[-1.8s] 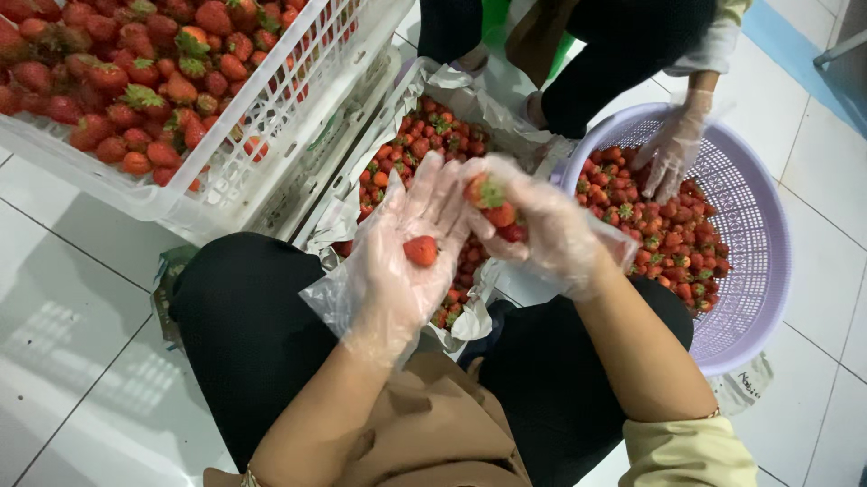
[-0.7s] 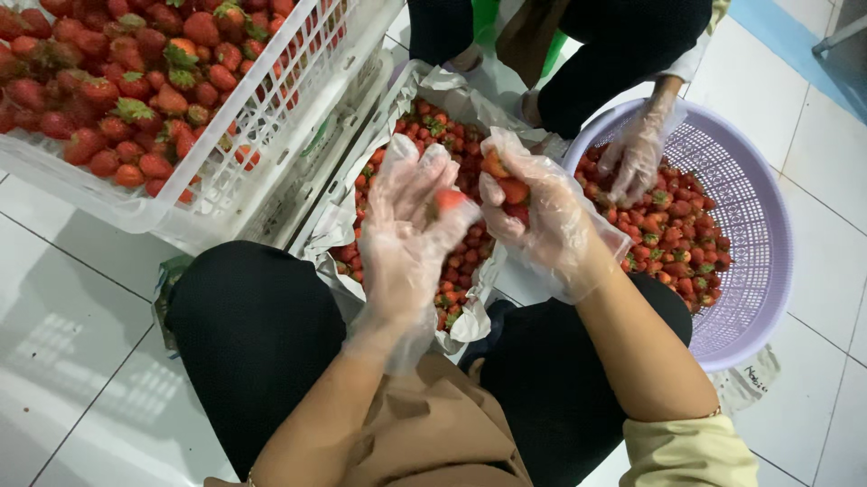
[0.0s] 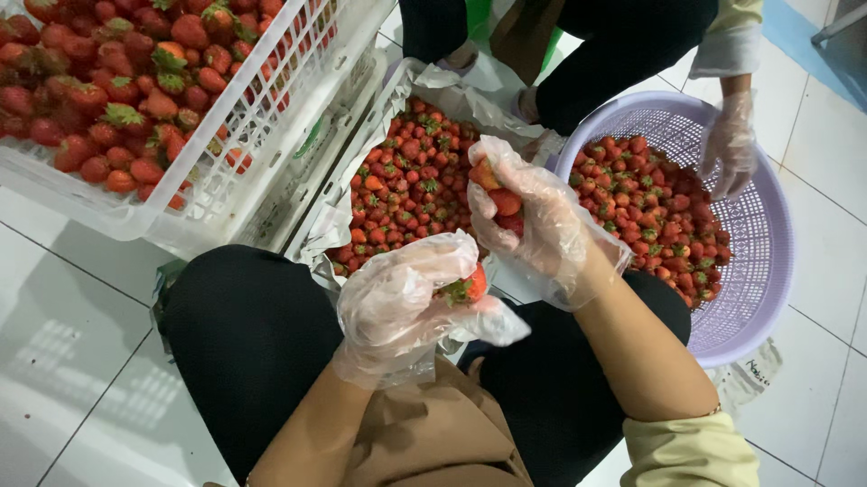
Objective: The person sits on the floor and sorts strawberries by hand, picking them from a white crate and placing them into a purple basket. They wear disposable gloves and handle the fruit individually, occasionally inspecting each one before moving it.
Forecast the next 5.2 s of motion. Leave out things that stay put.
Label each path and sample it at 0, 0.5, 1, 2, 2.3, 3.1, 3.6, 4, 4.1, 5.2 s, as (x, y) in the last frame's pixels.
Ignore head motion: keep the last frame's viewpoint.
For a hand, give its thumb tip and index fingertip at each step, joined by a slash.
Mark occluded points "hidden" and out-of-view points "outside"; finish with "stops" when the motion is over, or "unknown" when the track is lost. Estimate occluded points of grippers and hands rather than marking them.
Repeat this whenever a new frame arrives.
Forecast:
orange-red strawberry: (486, 174) (470, 186) (577, 145) hidden hidden hidden hidden hidden hidden hidden
dark red strawberry: (511, 222) (500, 238) hidden hidden hidden hidden hidden hidden hidden hidden
red strawberry: (469, 284) (476, 253) hidden hidden hidden hidden hidden hidden hidden hidden
left hand: (489, 302)/(459, 266) (489, 272)/(499, 248) (366, 171)/(421, 134) (220, 193)/(244, 139) (229, 190)/(258, 143) (233, 193)/(258, 148) (234, 190)/(255, 146) (233, 192)/(254, 147) (236, 191)/(254, 148) (251, 187)/(268, 150)
right hand: (506, 161)/(477, 159) (491, 177)/(459, 176) (564, 184)/(564, 152) (343, 264)/(360, 234) (350, 265)/(353, 250) (369, 295)/(368, 264) (399, 306)/(368, 276) (397, 304)/(369, 275) (399, 304)/(367, 276) (398, 302)/(388, 274)

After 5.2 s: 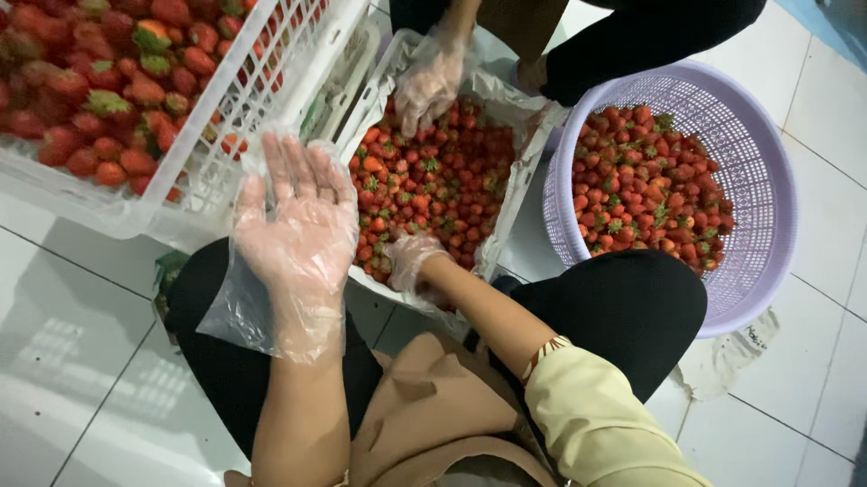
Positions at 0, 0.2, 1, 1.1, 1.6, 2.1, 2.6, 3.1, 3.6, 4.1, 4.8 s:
orange-red strawberry: hidden hidden hidden hidden hidden hidden hidden (421, 209) (464, 171) (473, 162) (474, 187)
large red strawberry: hidden hidden hidden hidden hidden hidden (418, 218) (404, 202) (409, 219) (403, 217) (415, 214)
dark red strawberry: hidden hidden hidden hidden hidden hidden (394, 171) (395, 176) (403, 187) (397, 187) (409, 187)
red strawberry with green cap: hidden hidden hidden hidden hidden hidden hidden (410, 234) (410, 254) stops
small orange-red strawberry: hidden hidden hidden hidden hidden hidden (386, 201) (383, 210) (386, 222) (380, 218) (390, 220)
left hand: (252, 176)/(266, 138) (249, 176)/(264, 138) (254, 175)/(271, 135) (254, 177)/(268, 136) (292, 163)/(313, 120) (367, 158)/(399, 154) (367, 171)/(388, 141) (363, 177)/(380, 143) (371, 180)/(402, 142) (367, 179)/(395, 144) (377, 175)/(407, 146)
right hand: (405, 284)/(393, 256) (402, 283)/(388, 250) (415, 280)/(397, 255) (424, 277)/(408, 264) (428, 221)/(431, 209) (373, 184)/(369, 170) (431, 210)/(395, 154) (434, 220)/(435, 203) (487, 172)/(461, 145) (491, 141)/(450, 141) (436, 227)/(439, 198)

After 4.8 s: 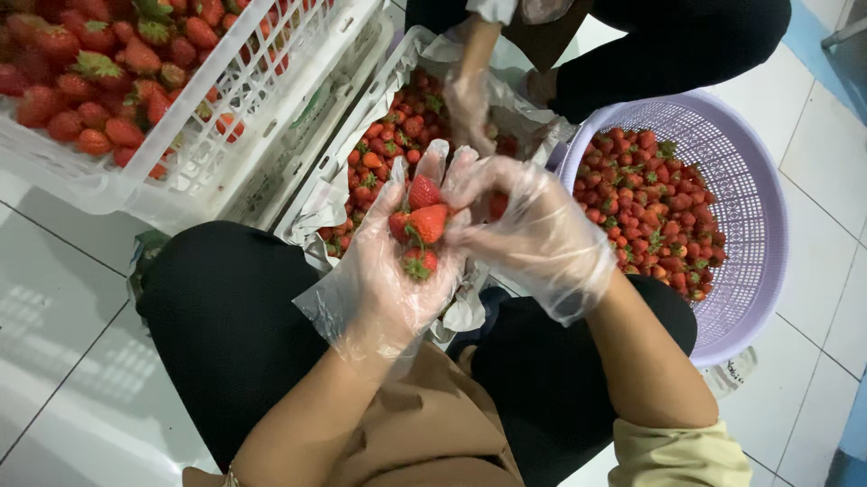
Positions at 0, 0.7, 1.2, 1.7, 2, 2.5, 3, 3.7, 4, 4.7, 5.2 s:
orange-red strawberry: (497, 204) (529, 205) (536, 202) (542, 199) (541, 203) hidden hidden hidden hidden hidden hidden
large red strawberry: (427, 223) (437, 232) (447, 237) (523, 164) (531, 167) (491, 178) (479, 177) hidden hidden hidden hidden
dark red strawberry: (424, 193) (425, 198) (426, 196) (425, 194) (427, 197) (447, 208) (444, 203) hidden hidden hidden hidden
red strawberry with green cap: (419, 262) (417, 262) (421, 263) (414, 262) (415, 262) (420, 263) (402, 254) (400, 260) (408, 255) (474, 214) (462, 214)
small orange-red strawberry: (400, 226) (398, 224) (400, 222) (395, 219) (394, 218) (400, 219) (373, 215) (376, 215) (381, 210) (396, 216) (426, 206)
left hand: (391, 177)/(429, 150) (389, 177)/(430, 148) (384, 179)/(434, 151) (380, 173)/(431, 143) (380, 170)/(437, 139) (386, 170)/(450, 140) (350, 166)/(413, 122) (358, 167)/(422, 121) (363, 165)/(421, 124) (372, 170)/(436, 133) (414, 176)/(440, 146)
right hand: (451, 241)/(459, 211) (540, 151)/(498, 169) (454, 264)/(429, 224) (554, 129)/(495, 165) (556, 127)/(504, 168) (460, 195)/(464, 166) (469, 207)/(465, 174) (611, 178)/(608, 155) (584, 177)/(595, 138) (493, 188)/(464, 189) (434, 234)/(430, 200)

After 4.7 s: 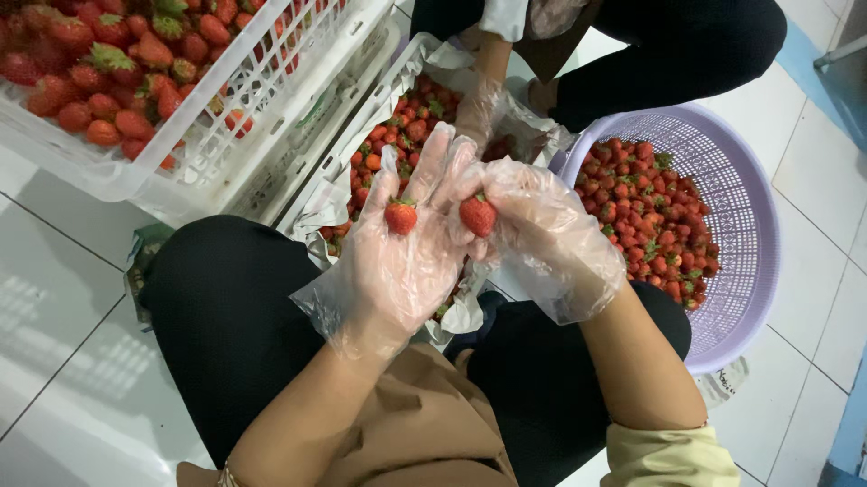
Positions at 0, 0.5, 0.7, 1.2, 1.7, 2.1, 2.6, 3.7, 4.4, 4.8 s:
small orange-red strawberry: (401, 215) (430, 207) (441, 203) (488, 177) hidden hidden hidden hidden hidden hidden
left hand: (378, 170)/(441, 135) (419, 176)/(444, 149) (411, 179)/(420, 157) (386, 171)/(457, 151) (198, 149)/(260, 80) (184, 147)/(237, 77) (187, 141)/(243, 72) (195, 136)/(241, 67) (206, 130)/(250, 73) (198, 129)/(244, 81)
right hand: (496, 190)/(467, 191) (438, 234)/(434, 201) (446, 212)/(439, 204) (504, 151)/(463, 195) (629, 188)/(633, 204) (416, 272)/(390, 245) (419, 299)/(372, 282) (432, 298)/(406, 279) (437, 311)/(398, 282) (439, 327)/(402, 276)

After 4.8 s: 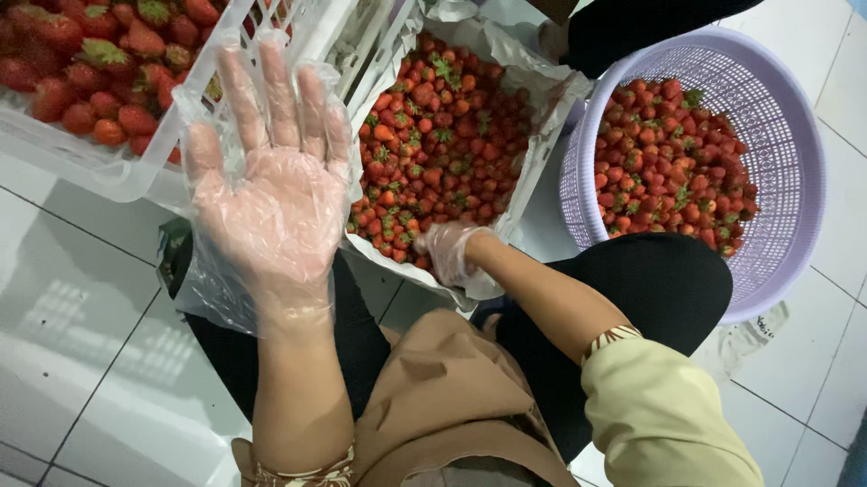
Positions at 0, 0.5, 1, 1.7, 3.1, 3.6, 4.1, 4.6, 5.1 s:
bright red strawberry: hidden hidden hidden hidden hidden hidden hidden (399, 199) (417, 218)
left hand: (186, 123)/(224, 66) (181, 124)/(217, 64) (184, 128)/(217, 61) (186, 132)/(220, 61) (245, 134)/(283, 76) (334, 137)/(364, 98) (404, 157)/(430, 139) (359, 157)/(382, 128) (355, 146)/(372, 109)
right hand: (461, 297)/(421, 250) (467, 301)/(421, 245) (458, 284)/(416, 247) (456, 282)/(425, 260) (441, 280)/(432, 275) (439, 204)/(431, 184) (399, 194)/(394, 173) (396, 235)/(378, 199) (454, 239)/(459, 202)

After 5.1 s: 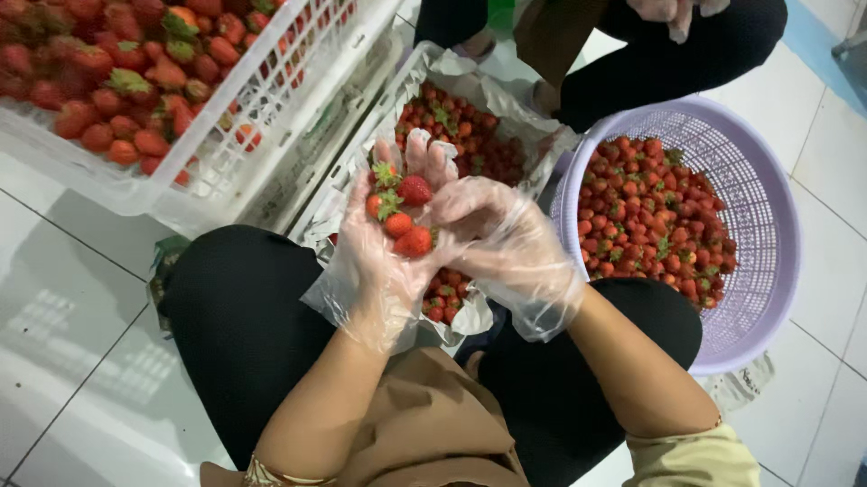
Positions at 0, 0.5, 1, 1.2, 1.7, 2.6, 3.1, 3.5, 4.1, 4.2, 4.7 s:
bright red strawberry: (415, 241) (475, 208) (481, 221) (494, 199) (501, 207) (512, 220) (523, 211) (525, 214) (528, 219) (529, 219) (522, 227)
crimson strawberry with green cap: (413, 191) (425, 200) (424, 201) (428, 202) (446, 201) (496, 188) (516, 170) (525, 178) (539, 191) (540, 193) (530, 204)
small dark red strawberry: (386, 177) (399, 183) (397, 184) (400, 185) (422, 189) (430, 191) (436, 196) (448, 207) (522, 178) (518, 187) (506, 190)
pair of small strawberries: (389, 215) (400, 222) (399, 225) (401, 225) (418, 229) stops
left hand: (362, 173)/(380, 142) (372, 172)/(396, 146) (374, 176)/(395, 148) (374, 172)/(399, 143) (395, 175)/(427, 140) (407, 177)/(435, 140) (402, 174)/(444, 145) (406, 177)/(454, 147) (400, 175)/(452, 146) stops
right hand: (449, 259)/(454, 225) (496, 195)/(460, 194) (487, 243)/(491, 202) (497, 200)/(494, 182) (449, 225)/(446, 189) (532, 165)/(507, 181) (545, 154)/(500, 188) (476, 185)/(484, 186) (543, 150)/(506, 181) (538, 144)/(501, 178) (531, 172)/(492, 173)

